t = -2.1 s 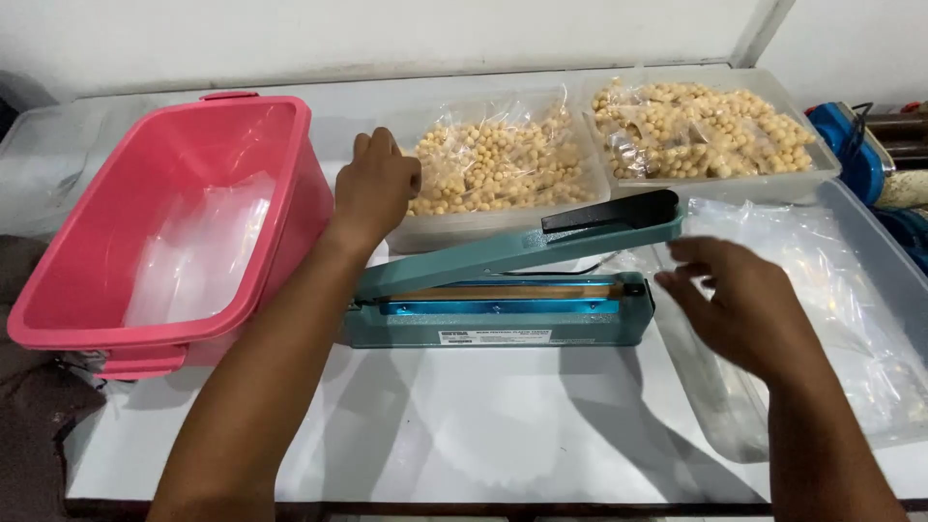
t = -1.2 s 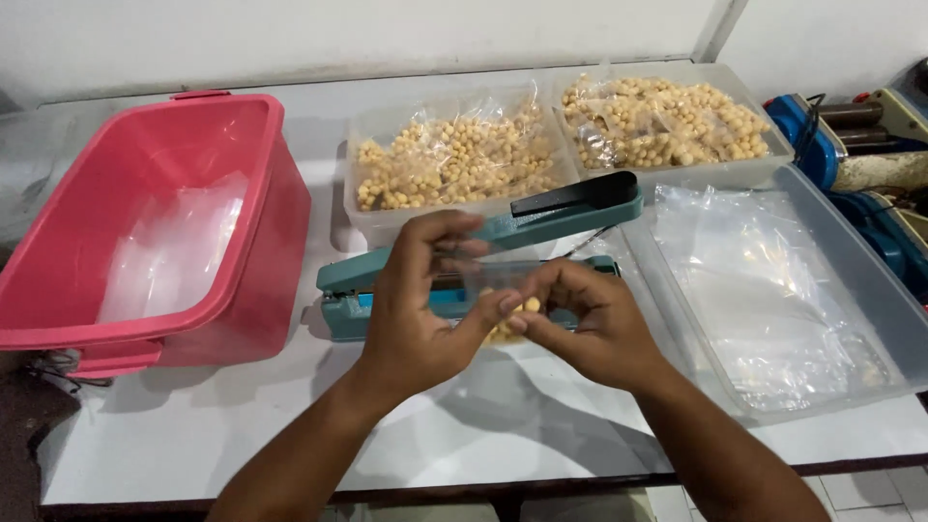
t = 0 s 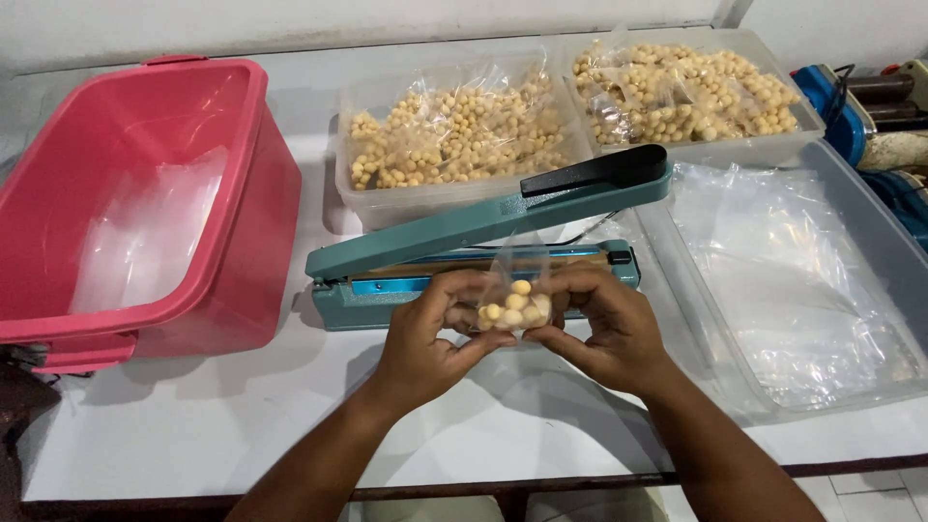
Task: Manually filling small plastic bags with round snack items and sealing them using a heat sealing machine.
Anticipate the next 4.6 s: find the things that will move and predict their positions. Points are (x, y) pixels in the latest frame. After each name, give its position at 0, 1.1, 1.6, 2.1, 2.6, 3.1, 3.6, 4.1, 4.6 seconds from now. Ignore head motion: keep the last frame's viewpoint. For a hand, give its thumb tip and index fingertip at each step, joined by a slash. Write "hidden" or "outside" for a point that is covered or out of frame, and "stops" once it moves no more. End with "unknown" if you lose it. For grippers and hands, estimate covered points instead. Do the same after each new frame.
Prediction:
small clear bag of round snacks: (515, 300) (508, 316) (517, 312) (513, 306) (514, 310) (512, 307) (512, 319) (510, 314) (511, 321)
left hand: (509, 337)/(486, 277) (508, 322)/(513, 295) (490, 309)/(504, 294) (488, 302)/(489, 295) (484, 303)/(489, 297) (481, 299)/(489, 288) (471, 304)/(479, 307) (469, 303)/(476, 301) (470, 296)/(477, 295)
right hand: (535, 331)/(542, 287) (532, 328)/(539, 315) (548, 307)/(552, 303) (549, 299)/(548, 294) (549, 300)/(543, 286) (553, 295)/(546, 287) (546, 295)/(544, 294) stops

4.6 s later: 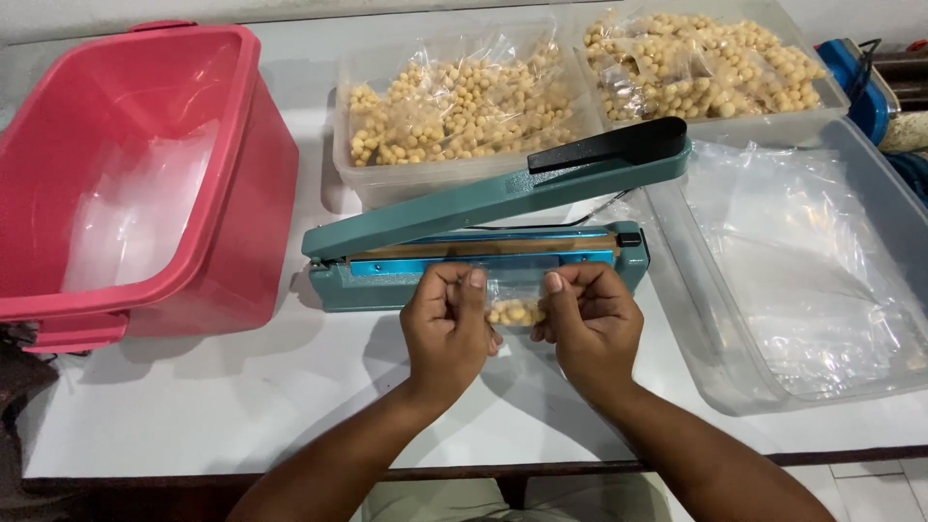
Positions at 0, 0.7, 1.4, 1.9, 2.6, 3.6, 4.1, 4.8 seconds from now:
small clear bag of round snacks: (515, 304) (517, 306) (508, 319) (508, 320) (503, 319) (481, 287) (475, 282) (464, 281)
left hand: (473, 277)/(480, 277) (472, 274)/(476, 275) (517, 356)/(505, 318) (517, 357)/(507, 322) (511, 344)/(500, 320) (497, 314)/(489, 314) (488, 300)/(480, 310) (478, 293)/(473, 308)
right hand: (555, 279)/(551, 280) (561, 266)/(555, 275) (552, 269)/(548, 283) (552, 267)/(549, 277) (539, 273)/(542, 282) (559, 264)/(560, 254) (542, 272)/(546, 262) (492, 271)/(478, 254)

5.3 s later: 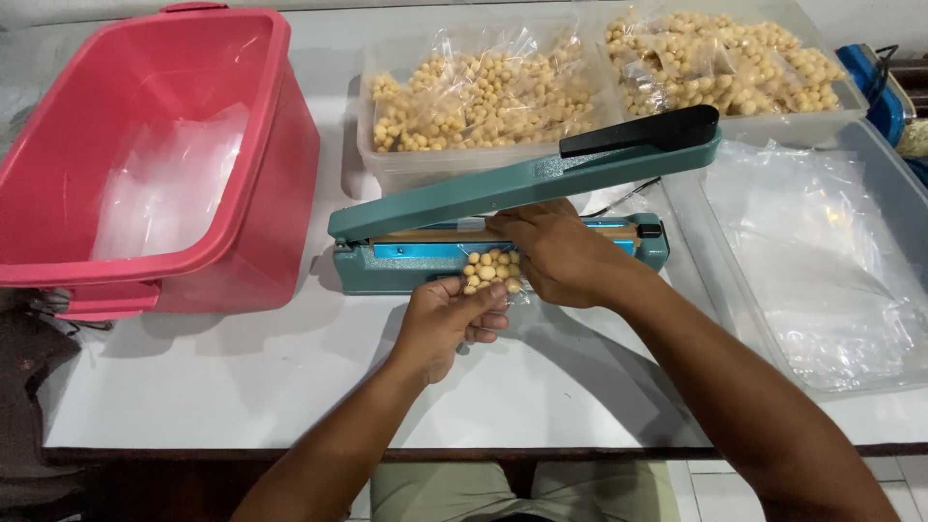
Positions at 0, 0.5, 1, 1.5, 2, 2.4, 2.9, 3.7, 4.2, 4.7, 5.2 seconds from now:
teal heat sealer with black-handled lever: (515, 210) (515, 210) (515, 210) (515, 210) (515, 210) (515, 210) (515, 210) (511, 219) (507, 232) (501, 238) (501, 240)
right hand: (527, 256)/(494, 233) (541, 248)/(490, 222) (535, 257)/(490, 223) (532, 263)/(496, 238) (526, 267)/(492, 236) (544, 309)/(506, 261) (634, 187)/(623, 132) (547, 185)/(586, 137) (554, 200)/(586, 148) (558, 211)/(585, 163) (559, 213)/(585, 166)

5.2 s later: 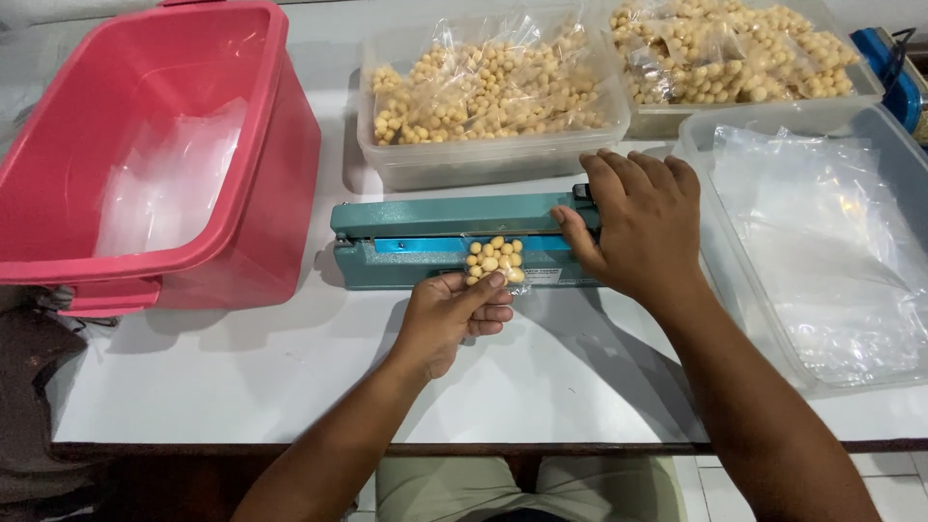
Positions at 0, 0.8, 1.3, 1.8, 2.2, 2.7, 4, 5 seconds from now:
left hand: (501, 271)/(501, 289) (533, 336)/(524, 364) (502, 231)/(484, 171) (495, 222)/(482, 173) (496, 221)/(483, 174) (495, 220)/(484, 176) (541, 314)/(510, 268) (507, 264)/(516, 265)
right hand: (560, 205)/(586, 157) (561, 206)/(587, 156) (549, 214)/(585, 158) (544, 220)/(582, 154) (542, 226)/(583, 155) (542, 223)/(583, 159) (544, 221)/(586, 159) (545, 216)/(585, 152)

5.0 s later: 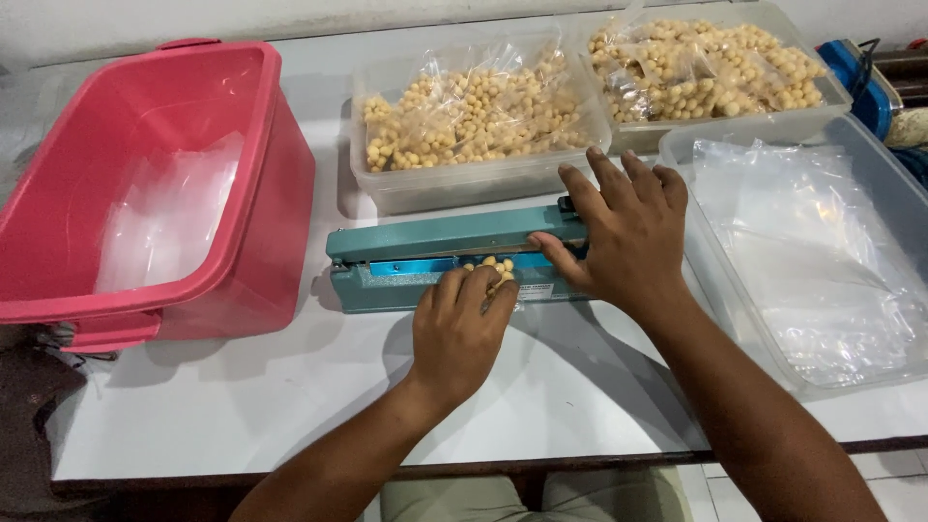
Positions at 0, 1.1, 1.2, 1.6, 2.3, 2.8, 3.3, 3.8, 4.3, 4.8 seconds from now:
small clear bag of round snacks: (493, 271) (493, 268) (494, 268) (490, 263) (481, 254) (496, 277) (510, 295) (519, 281) stops
teal heat sealer with black-handled lever: (499, 245) (508, 226) stops
left hand: (498, 280)/(507, 281) (504, 279)/(505, 287) (504, 285)/(504, 279) (506, 288)/(508, 280) (498, 284)/(500, 279) (452, 261)/(458, 264) (508, 302)/(485, 252) (514, 302)/(506, 283) (521, 302)/(509, 284) (504, 292)/(501, 287)
right hand: (532, 232)/(566, 171) (512, 208)/(552, 107) (524, 205)/(552, 138) (517, 281)/(515, 297) (502, 261)/(495, 272) (589, 273)/(602, 245) (571, 281)/(560, 243) (556, 297)/(563, 255) (537, 304)/(543, 282) (535, 309)/(547, 285)

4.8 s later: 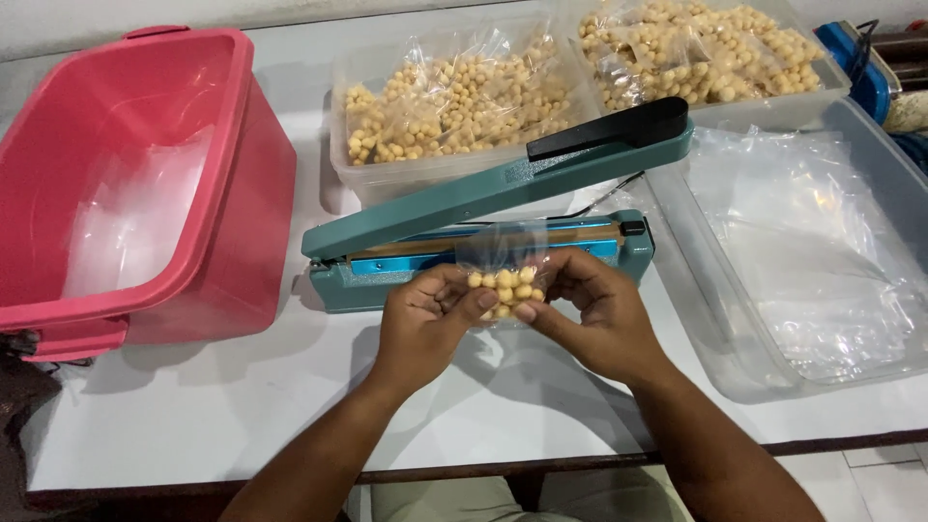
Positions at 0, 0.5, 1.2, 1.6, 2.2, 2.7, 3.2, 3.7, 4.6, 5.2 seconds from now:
small clear bag of round snacks: (503, 283) (505, 280) (507, 283) (514, 322) (499, 307) (498, 335) (503, 337) (505, 348) (503, 346) (498, 355)
left hand: (486, 293)/(483, 286) (504, 307)/(494, 291) (501, 301)/(493, 295) (513, 319)/(508, 311) (496, 309)/(493, 276) (500, 313)/(504, 301) (487, 315)/(503, 324) (490, 318)/(499, 321) (487, 317)/(500, 315) (486, 337)/(488, 336)
right hand: (518, 310)/(531, 284) (515, 307)/(527, 289) (513, 309)/(524, 285) (555, 286)/(540, 273) (567, 289)/(567, 237) (512, 311)/(519, 274) (544, 301)/(509, 313) (522, 315)/(507, 318) (531, 305)/(513, 317) (529, 331)/(522, 331)

